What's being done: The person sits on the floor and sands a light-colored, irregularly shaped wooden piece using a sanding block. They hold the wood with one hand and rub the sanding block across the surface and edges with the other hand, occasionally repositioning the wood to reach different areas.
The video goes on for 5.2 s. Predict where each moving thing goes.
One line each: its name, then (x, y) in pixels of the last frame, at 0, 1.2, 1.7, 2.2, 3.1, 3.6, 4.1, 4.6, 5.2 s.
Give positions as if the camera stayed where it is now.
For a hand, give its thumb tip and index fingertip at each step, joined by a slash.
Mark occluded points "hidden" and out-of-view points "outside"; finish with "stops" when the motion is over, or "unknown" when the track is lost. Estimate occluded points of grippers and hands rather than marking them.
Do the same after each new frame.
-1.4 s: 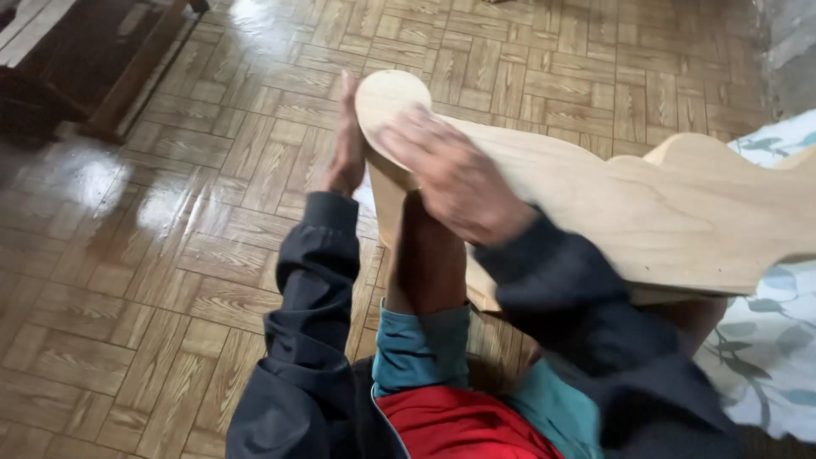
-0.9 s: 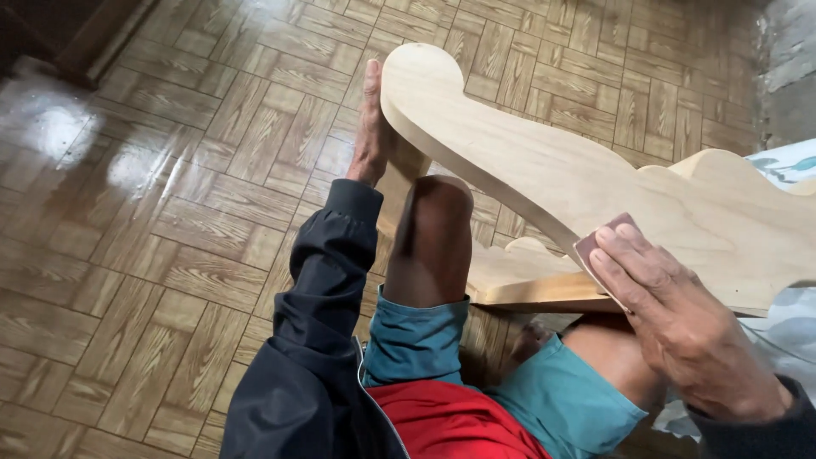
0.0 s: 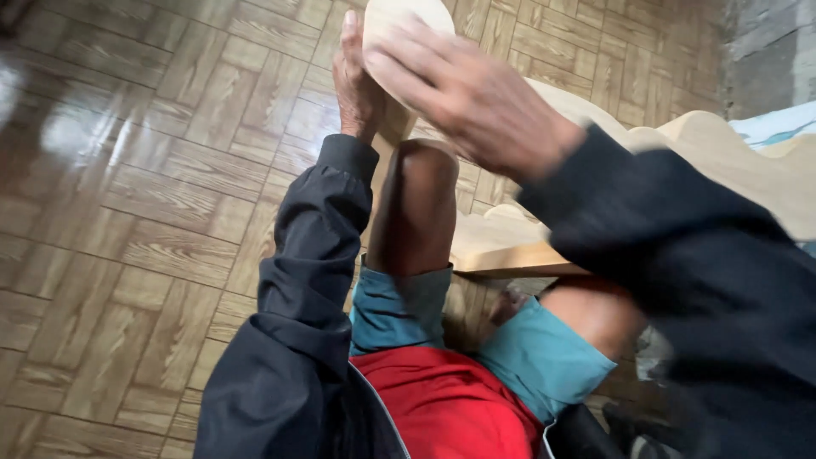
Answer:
light-colored carved wooden piece: (618, 138) (619, 170) (594, 124) (692, 162) (616, 170) (609, 164) (620, 163) (631, 144) (642, 140)
reddish-brown sanding block: (395, 51) (512, 149) (373, 30) (363, 1) (661, 220) (636, 217) (583, 176) (447, 70) (461, 50)
left hand: (345, 18)/(371, 63) (342, 22)/(385, 64) (341, 17)/(390, 44) (343, 21)/(378, 67) outside (396, 1)/outside outside outside outside
right hand: (416, 92)/(369, 57) (526, 202)/(482, 170) (386, 76)/(342, 42) (375, 15)/(350, 19) (667, 277)/(644, 232) (654, 277)/(610, 224) (593, 233)/(553, 191) (469, 113)/(429, 70) (481, 84)/(438, 46)

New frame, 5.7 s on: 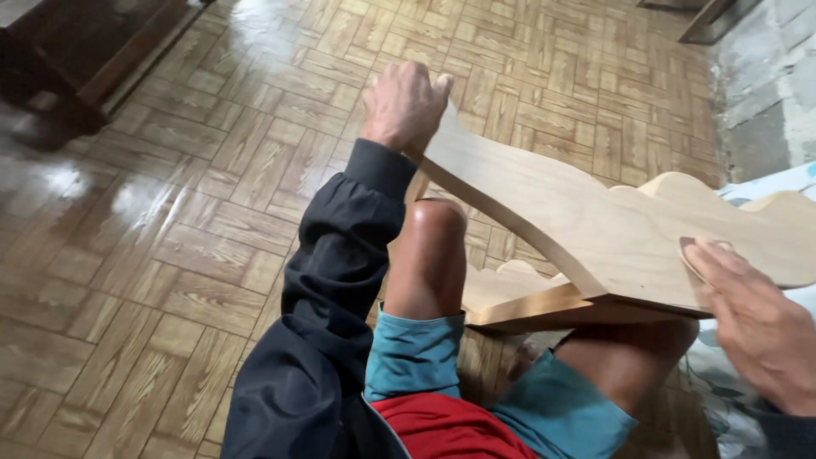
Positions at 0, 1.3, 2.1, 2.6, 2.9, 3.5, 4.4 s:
light-colored carved wooden piece: (597, 229) (623, 222) (602, 221) (593, 223) (602, 220) (609, 225) (614, 222)
reddish-brown sanding block: (701, 255) (541, 170) (661, 238) (744, 285) (642, 274) (743, 275) (723, 278)
left hand: (453, 76)/(421, 101) (454, 75)/(450, 84) (488, 84)/(446, 118) (482, 89)/(447, 109) (531, 134)/(482, 143) (581, 158)/(513, 171) (576, 149)/(512, 173)
right hand: (716, 296)/(691, 248) (530, 200)/(520, 172) (540, 257)/(522, 214) (730, 321)/(728, 277) (628, 308)/(633, 266) (726, 304)/(730, 265) (704, 313)/(703, 272)

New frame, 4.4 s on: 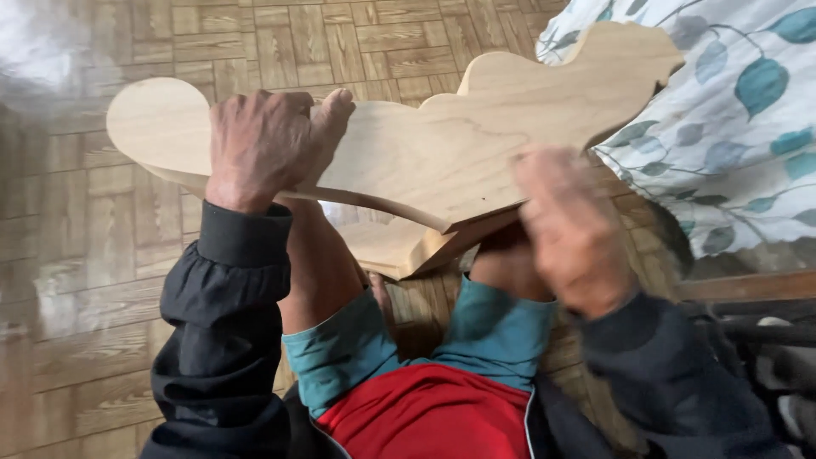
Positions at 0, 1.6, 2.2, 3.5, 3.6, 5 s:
light-colored carved wooden piece: (423, 153) (417, 159) (414, 160) (444, 159) (421, 162) (432, 132)
reddish-brown sanding block: (533, 168) hidden hidden (371, 127) (325, 148) (210, 138)
left hand: (342, 92)/(292, 149) (319, 84)/(310, 143) (305, 70)/(308, 100) (269, 49)/(292, 45) (261, 50)/(291, 50) (163, 49)/(141, 91)
right hand: (530, 212)/(516, 170) (487, 126)/(470, 90) (467, 165)/(438, 130) (396, 153)/(356, 115) (349, 168)/(306, 129) (249, 164)/(196, 134)

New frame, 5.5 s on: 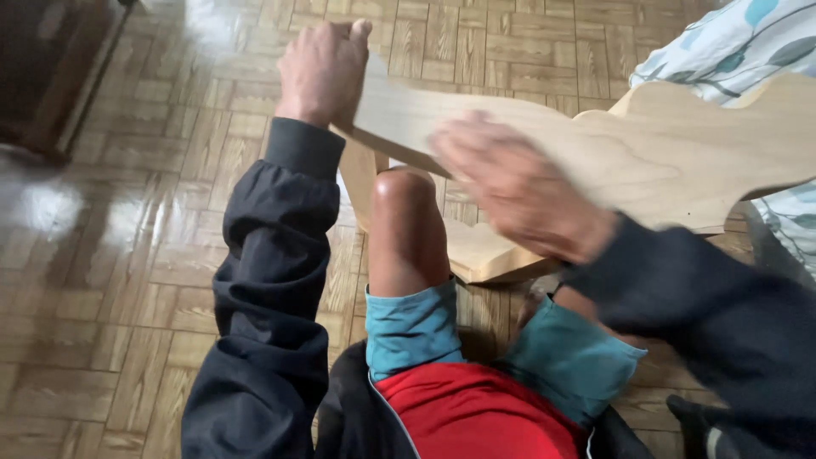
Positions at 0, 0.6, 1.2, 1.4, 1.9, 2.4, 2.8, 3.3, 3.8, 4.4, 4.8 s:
light-colored carved wooden piece: (574, 159) (573, 155) (586, 153) (571, 164) (576, 167) (563, 162) (561, 123) (563, 164) (556, 158) (554, 162) (546, 166)
reddish-brown sanding block: (449, 143) (466, 135) (515, 165) (456, 146) (427, 129) (401, 114) (561, 146) hidden hidden (670, 212) (693, 221)
left hand: (363, 17)/(347, 63) (366, 15)/(357, 70) (368, 18)/(360, 71) (369, 16)/(359, 70) (366, 25)/(358, 62) (362, 23)/(355, 62) (355, 36)/(354, 64) (365, 21)/(362, 51) (377, 18)/(357, 55) (373, 21)/(355, 50) (369, 21)/(347, 49)
right hand: (463, 183)/(432, 147) (479, 172)/(445, 137) (509, 208)/(494, 157) (451, 183)/(436, 138) (474, 178)/(445, 139) (396, 141)/(387, 100) (539, 172)/(527, 153) (424, 164)/(415, 119) (613, 209)/(609, 164) (664, 243)/(669, 198) (680, 252)/(682, 212)

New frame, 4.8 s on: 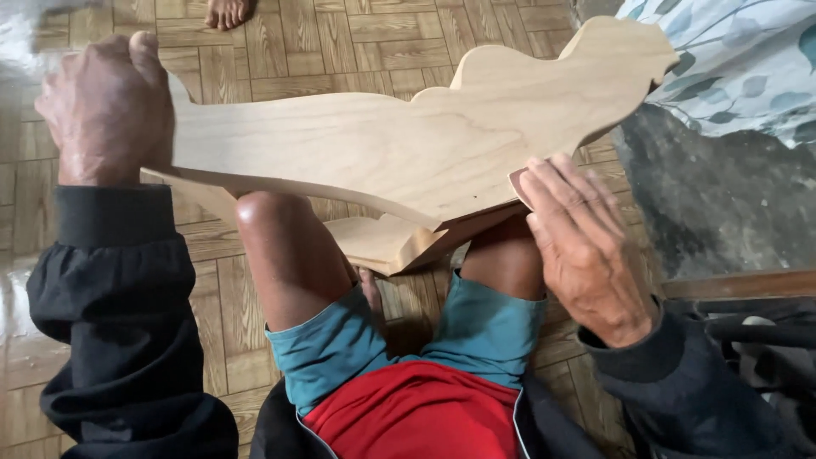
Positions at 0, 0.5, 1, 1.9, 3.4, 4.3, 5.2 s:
light-colored carved wooden piece: (411, 150) (410, 146) (412, 148) (410, 150) (427, 131) (408, 145) (411, 141)
reddish-brown sanding block: (530, 185) (534, 171) (522, 185) (491, 210) (589, 167) (452, 198) (422, 205)
left hand: (147, 29)/(139, 66) (142, 30)/(143, 62) (144, 31)/(139, 72) (143, 31)/(139, 71) (452, 232)/(436, 167) (327, 198)/(343, 132) (370, 199)/(351, 132)
right hand: (528, 217)/(518, 178) (528, 210)/(516, 176) (520, 216)/(507, 182) (510, 235)/(485, 201) (595, 196)/(580, 162) (474, 235)/(440, 203) (437, 249)/(414, 204)

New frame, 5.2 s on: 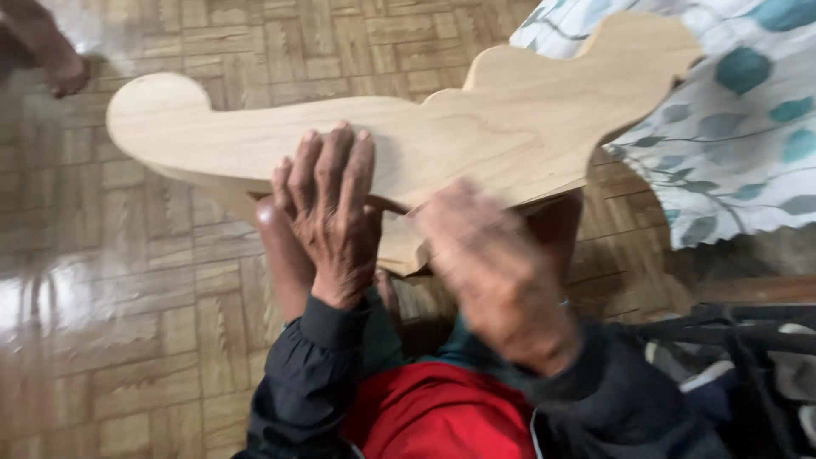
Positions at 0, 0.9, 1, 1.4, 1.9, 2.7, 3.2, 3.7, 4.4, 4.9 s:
light-colored carved wooden piece: (423, 147) (419, 153) (407, 148) (412, 149) (424, 146) (421, 147) (422, 145) (403, 145) (419, 154) (419, 153)
reddish-brown sanding block: (433, 210) (436, 146) (436, 139) (441, 137) (527, 88) (493, 133) (441, 200) (427, 119) (586, 59) (547, 91)
left hand: (383, 205)/(364, 139) (394, 196)/(369, 137) (391, 214)/(369, 131) (364, 175)/(368, 122) (352, 175)/(371, 125) (353, 169)/(369, 129) (362, 166)/(371, 128) (354, 171)/(366, 126) stops
right hand: (449, 255)/(426, 210) (484, 128)/(475, 115) (444, 171)/(432, 126) (456, 170)/(443, 128) (533, 112)/(515, 81) (512, 164)/(492, 126) (464, 235)/(439, 195) (447, 154)/(423, 126) (583, 72)/(568, 60) (565, 105)/(546, 72)

